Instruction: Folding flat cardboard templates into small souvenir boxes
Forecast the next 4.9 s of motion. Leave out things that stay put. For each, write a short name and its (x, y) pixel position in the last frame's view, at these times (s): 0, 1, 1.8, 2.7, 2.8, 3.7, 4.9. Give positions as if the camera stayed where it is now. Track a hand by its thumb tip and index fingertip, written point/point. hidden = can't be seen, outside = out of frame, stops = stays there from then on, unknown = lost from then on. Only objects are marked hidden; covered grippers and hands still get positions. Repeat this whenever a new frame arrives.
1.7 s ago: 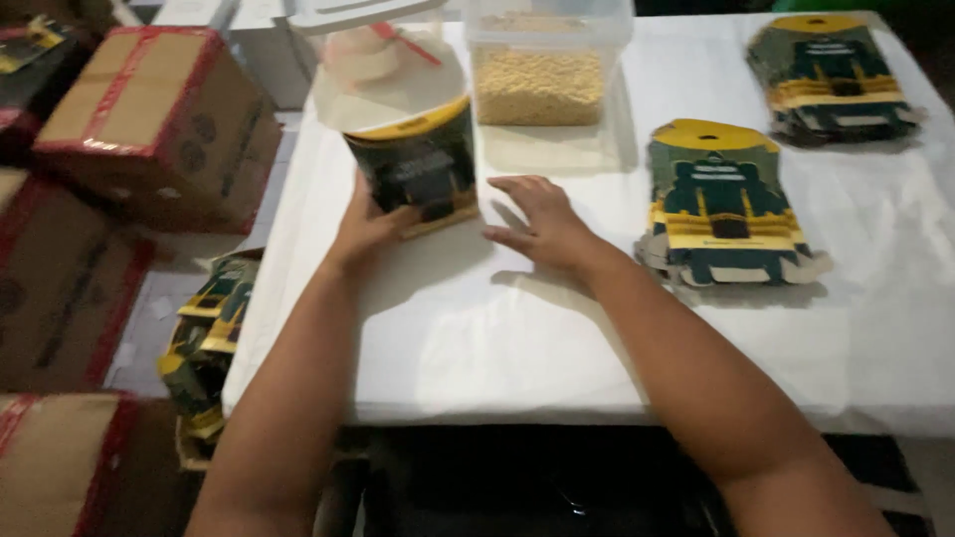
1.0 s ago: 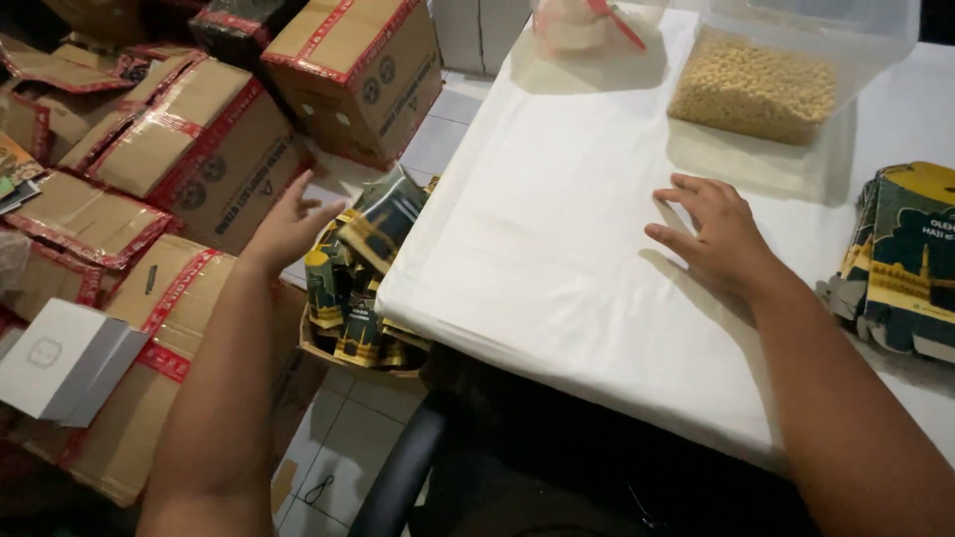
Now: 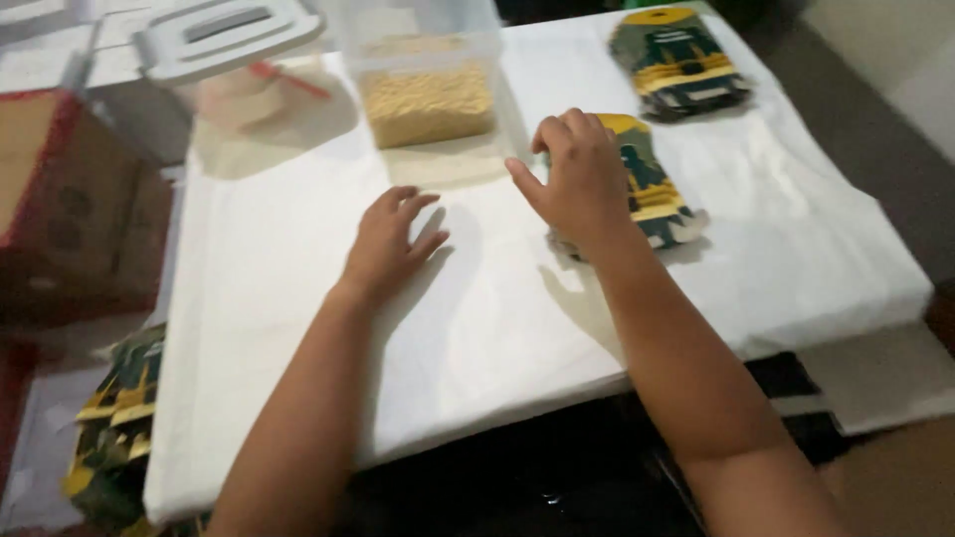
green and yellow souvenir box template: (642, 182) (556, 54) (399, 158) (401, 167) (402, 168) (411, 147) (401, 155)
left hand: (442, 230)/(435, 194) (356, 178)/(432, 207) (400, 202)/(353, 153) (424, 220)/(353, 167) (408, 206)/(369, 171) (425, 203)/(411, 160) (374, 193)/(312, 134)
right hand: (512, 161)/(539, 154) (625, 59)/outside (442, 178)/(426, 135) (434, 180)/(423, 143) (436, 184)/(420, 147) (429, 207)/(451, 163) (444, 186)/(447, 146)

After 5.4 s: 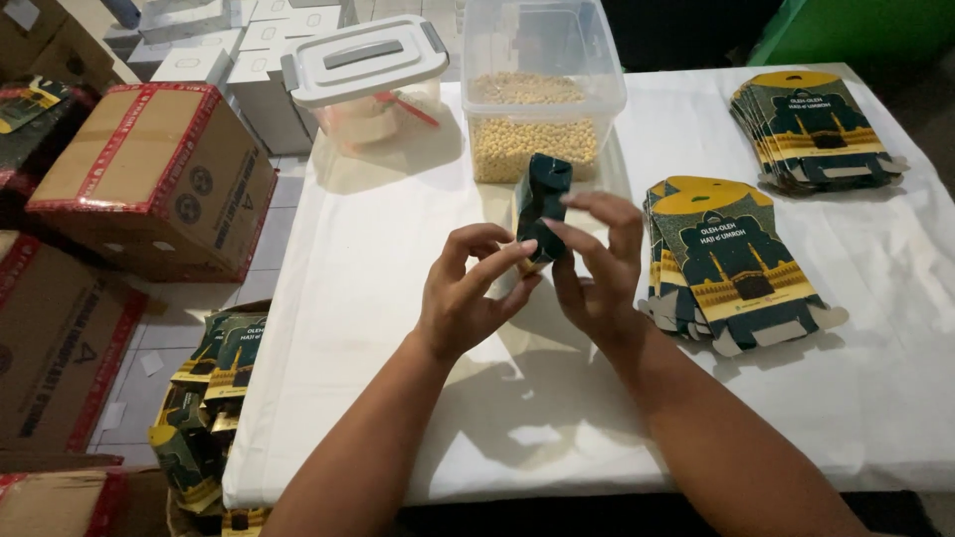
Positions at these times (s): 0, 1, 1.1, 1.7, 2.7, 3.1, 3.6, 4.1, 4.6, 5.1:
green and yellow souvenir box template: (542, 212) (514, 216) (515, 215) (517, 219) (522, 225) (518, 236) (506, 229) (497, 236) (492, 227) (506, 213)
left hand: (530, 270)/(533, 243) (520, 272)/(517, 261) (518, 271)/(512, 260) (502, 245)/(472, 218) (529, 260)/(518, 236) (504, 253)/(510, 229) (511, 263)/(521, 242) (514, 260)/(508, 252) (498, 242)/(494, 231) (480, 231)/(468, 201)
right hand: (557, 241)/(542, 227) (530, 267)/(527, 257) (529, 266)/(531, 258) (558, 294)/(571, 225) (534, 244)/(543, 254) (561, 241)/(533, 216) (532, 248)/(527, 242) (529, 243)/(517, 232) (519, 250)/(525, 224) (540, 236)/(560, 208)

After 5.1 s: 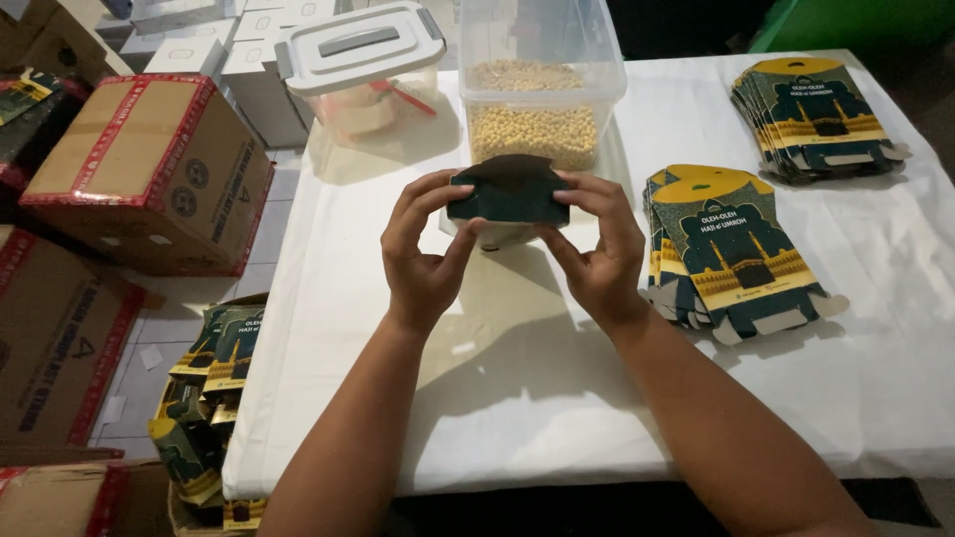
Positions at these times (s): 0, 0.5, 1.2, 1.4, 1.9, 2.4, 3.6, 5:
green and yellow souvenir box template: (506, 200) (500, 205) (532, 238) (526, 234) (524, 226) (525, 205) (507, 219) (495, 219)
left hand: (479, 219)/(467, 187) (500, 237)/(464, 178) (552, 297)/(526, 234) (543, 284)/(519, 232) (530, 282)/(505, 229) (539, 270)/(515, 200) (505, 272)/(485, 226) (521, 260)/(421, 146)
right hand: (540, 224)/(560, 195) (513, 287)/(528, 222) (556, 268)/(578, 174) (514, 267)/(556, 183) (534, 235)/(547, 182) (510, 254)/(564, 167) (514, 269)/(537, 221) (559, 215)/(541, 194)

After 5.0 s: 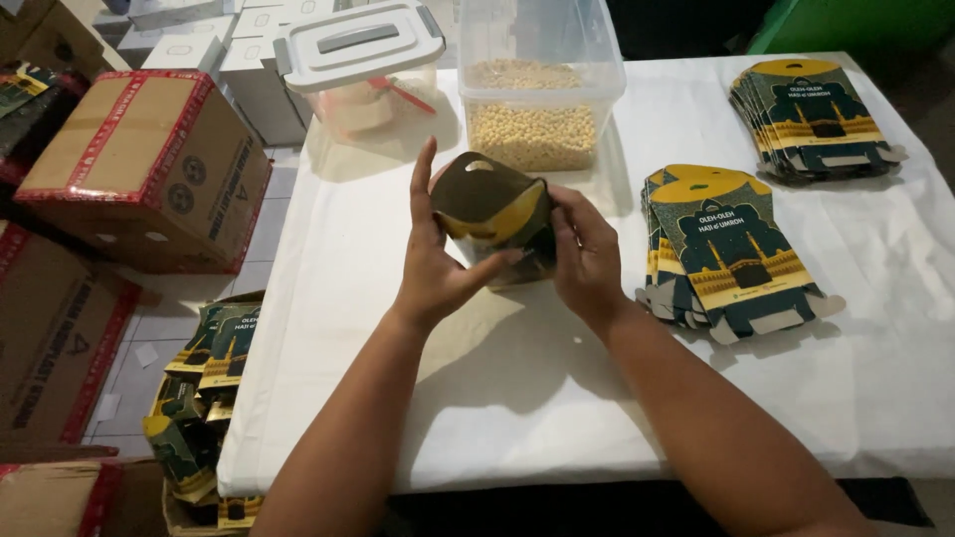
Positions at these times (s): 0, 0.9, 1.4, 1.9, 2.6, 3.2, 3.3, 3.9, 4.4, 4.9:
green and yellow souvenir box template: (494, 216) (513, 228) (496, 212) (492, 218) (492, 217) (494, 222) (495, 221) (501, 221) (498, 205) (416, 215)
left hand: (520, 258)/(421, 143) (512, 264)/(498, 178) (501, 239)/(457, 157) (455, 206)/(461, 167) (441, 209)/(465, 183) (472, 211)/(464, 222) (471, 211)/(462, 224) (444, 206)/(464, 223) (487, 215)/(477, 191) (410, 259)/(361, 215)
right hand: (558, 213)/(540, 192) (562, 237)/(533, 220) (536, 228)/(537, 207) (528, 228)/(538, 200) (529, 224)/(543, 191) (523, 233)/(543, 210) (520, 232)/(541, 213) (508, 234)/(497, 192) (508, 239)/(554, 153) (501, 283)/(500, 248)

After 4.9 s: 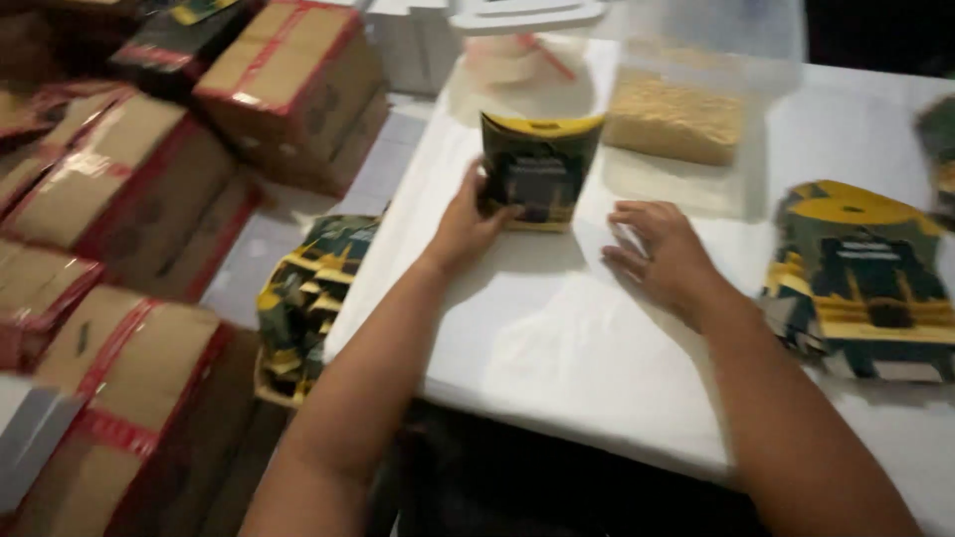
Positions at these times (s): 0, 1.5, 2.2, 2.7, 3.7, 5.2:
green and yellow souvenir box template: (539, 170) hidden (375, 177) stops
green and yellow souvenir box template: (865, 276) (865, 276) (866, 262) (836, 111) (649, 143) (657, 147)
left hand: (524, 208)/(488, 158) (612, 215)/(619, 186) (618, 227)/(619, 198) (603, 173)/(612, 180) (640, 227)/(618, 125) (662, 234)/(680, 183)
right hand: (603, 254)/(611, 221) (635, 225)/(648, 219) (858, 300)/(878, 289) (900, 155)/(915, 124) (629, 221)/(650, 135) (647, 224)/(694, 179)

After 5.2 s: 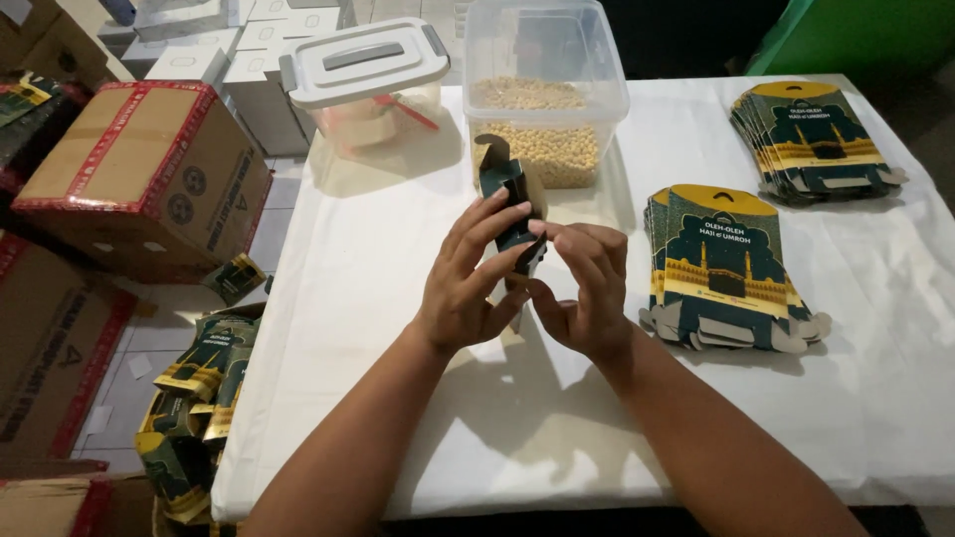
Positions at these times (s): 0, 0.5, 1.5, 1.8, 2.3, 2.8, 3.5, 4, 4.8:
green and yellow souvenir box template: (512, 209) (526, 217) (511, 220) (528, 227) (522, 229) (514, 219) (514, 218) (520, 220) (523, 225)
left hand: (540, 292)/(541, 242) (526, 287)/(515, 246) (469, 241)/(429, 189) (511, 268)/(505, 242) (523, 289)/(523, 257) (513, 270)/(517, 268) (499, 245)/(481, 220) (513, 245)/(505, 230) (527, 259)/(519, 239)
right hand: (523, 286)/(551, 237) (528, 270)/(540, 255) (551, 258)/(569, 231) (566, 237)/(565, 207) (530, 287)/(529, 269) (524, 268)/(517, 258) (543, 307)/(551, 257) (547, 244)/(547, 232) (533, 245)/(540, 256)

